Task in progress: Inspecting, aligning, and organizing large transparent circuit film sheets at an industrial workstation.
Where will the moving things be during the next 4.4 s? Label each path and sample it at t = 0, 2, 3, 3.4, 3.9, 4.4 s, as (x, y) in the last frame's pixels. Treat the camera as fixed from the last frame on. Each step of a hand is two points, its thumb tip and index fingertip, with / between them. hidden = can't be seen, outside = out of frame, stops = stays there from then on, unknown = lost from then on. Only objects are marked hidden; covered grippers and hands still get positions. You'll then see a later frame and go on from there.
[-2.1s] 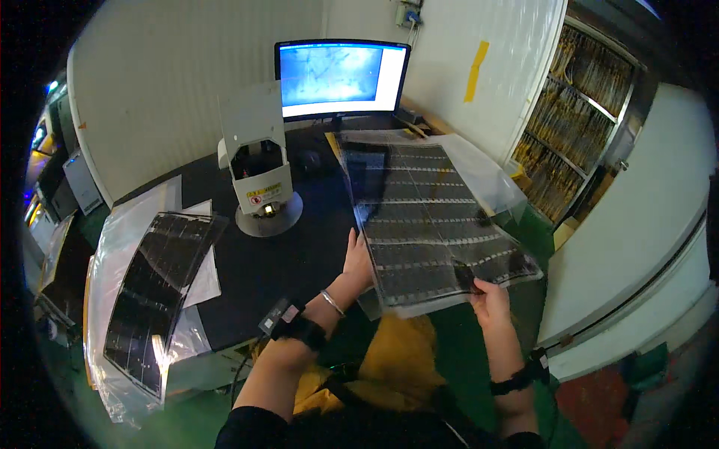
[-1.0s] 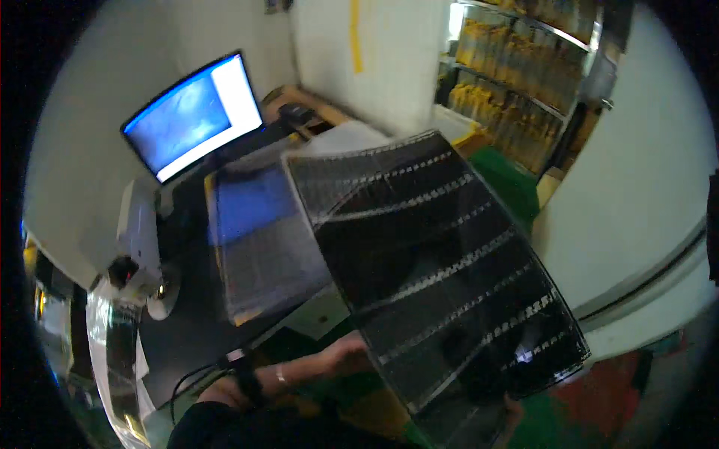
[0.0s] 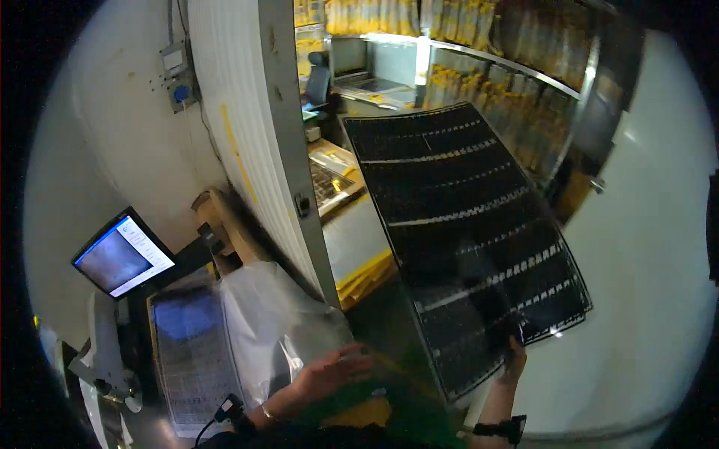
left hand: (339, 355)/(364, 349) outside unknown

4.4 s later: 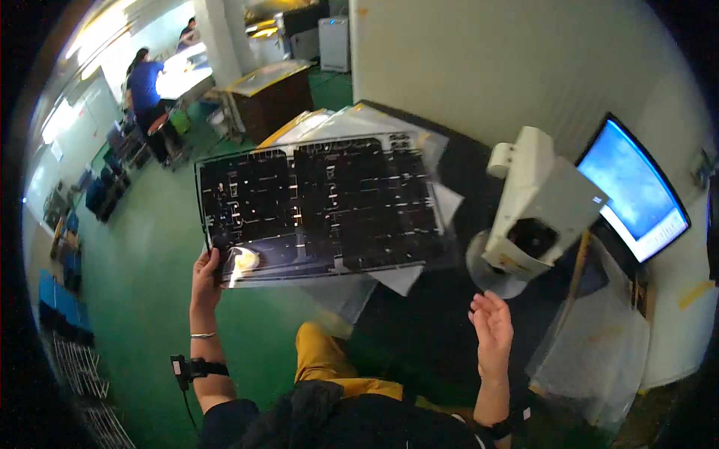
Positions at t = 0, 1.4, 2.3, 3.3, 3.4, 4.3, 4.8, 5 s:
black circuit film sheet with grid panels: (320, 208) (341, 282) (507, 263) (405, 282) (392, 283) (350, 314) (384, 298) (379, 300)
second black circuit film sheet with grid panels: hidden hidden (259, 195) (289, 316) (285, 317) hidden hidden hidden
left hand: (216, 250)/(222, 249) (223, 280)/(232, 283) (187, 275)/(189, 265) (225, 276)/(232, 269) (229, 275)/(235, 268) (254, 296)/(254, 285) (283, 280)/(285, 274) (277, 282)/(279, 274)
right hand: (482, 313)/(486, 297) (462, 346)/(471, 332) (580, 388)/(577, 378) (521, 365)/(514, 360) (508, 360)/(500, 356) (410, 403)/(420, 380) (456, 367)/(460, 357) (446, 377)/(456, 359)

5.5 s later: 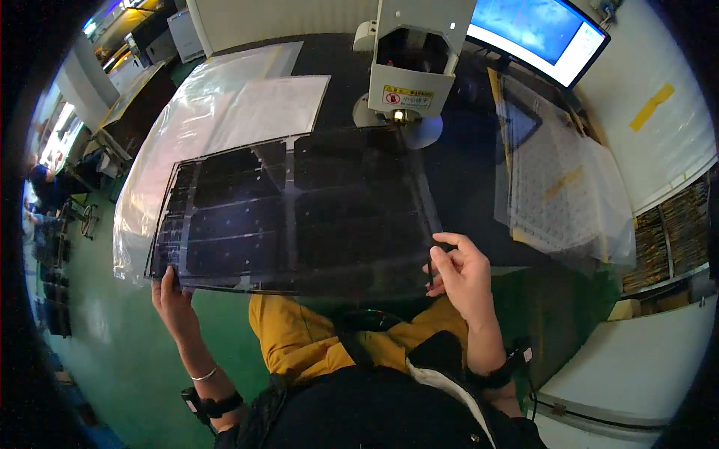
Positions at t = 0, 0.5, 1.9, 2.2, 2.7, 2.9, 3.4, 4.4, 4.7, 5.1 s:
black circuit film sheet with grid panels: (292, 213) (298, 204) (285, 202) (285, 200) (267, 216) (278, 235) (294, 238) (310, 220) (310, 219) (314, 213)
second black circuit film sheet with grid panels: hidden hidden hidden hidden hidden hidden (276, 153) (299, 145) (298, 143) (303, 137)
left hand: (168, 272)/(166, 262) (175, 259)/(171, 247) (168, 256)/(166, 250) (194, 247)/(191, 243) (200, 263)/(191, 247) (200, 284)/(185, 255) (178, 289)/(166, 257) (195, 278)/(171, 245) (195, 278)/(171, 246) (196, 273)/(173, 240)
right hand: (436, 251)/(436, 239) (441, 238)/(440, 225) (429, 224)/(429, 211) (455, 228)/(454, 214) (443, 246)/(446, 226) (443, 260)/(444, 240) (436, 282)/(426, 268) (445, 241)/(448, 216) stops

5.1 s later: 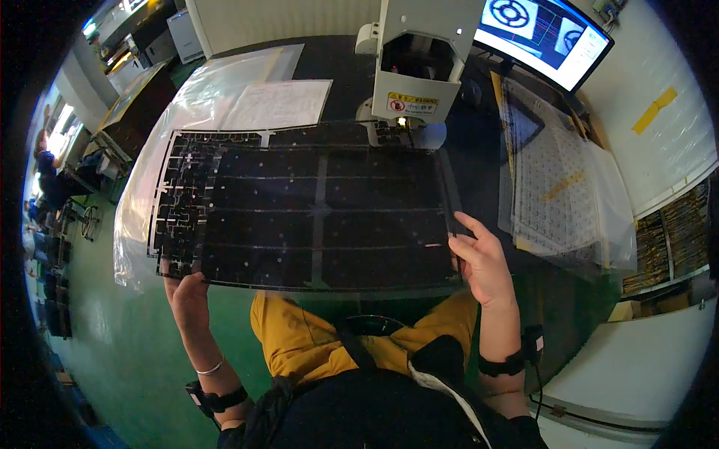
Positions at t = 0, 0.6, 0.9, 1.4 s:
black circuit film sheet with grid panels: (319, 217) (292, 216) (291, 212) (315, 236)
left hand: (196, 279)/(172, 245) (205, 271)/(182, 239) (203, 263)/(183, 238) (192, 294)/(198, 293)
right hand: (452, 239)/(455, 215) (463, 231)/(459, 209) (462, 230)/(455, 209) (483, 253)/(489, 233)

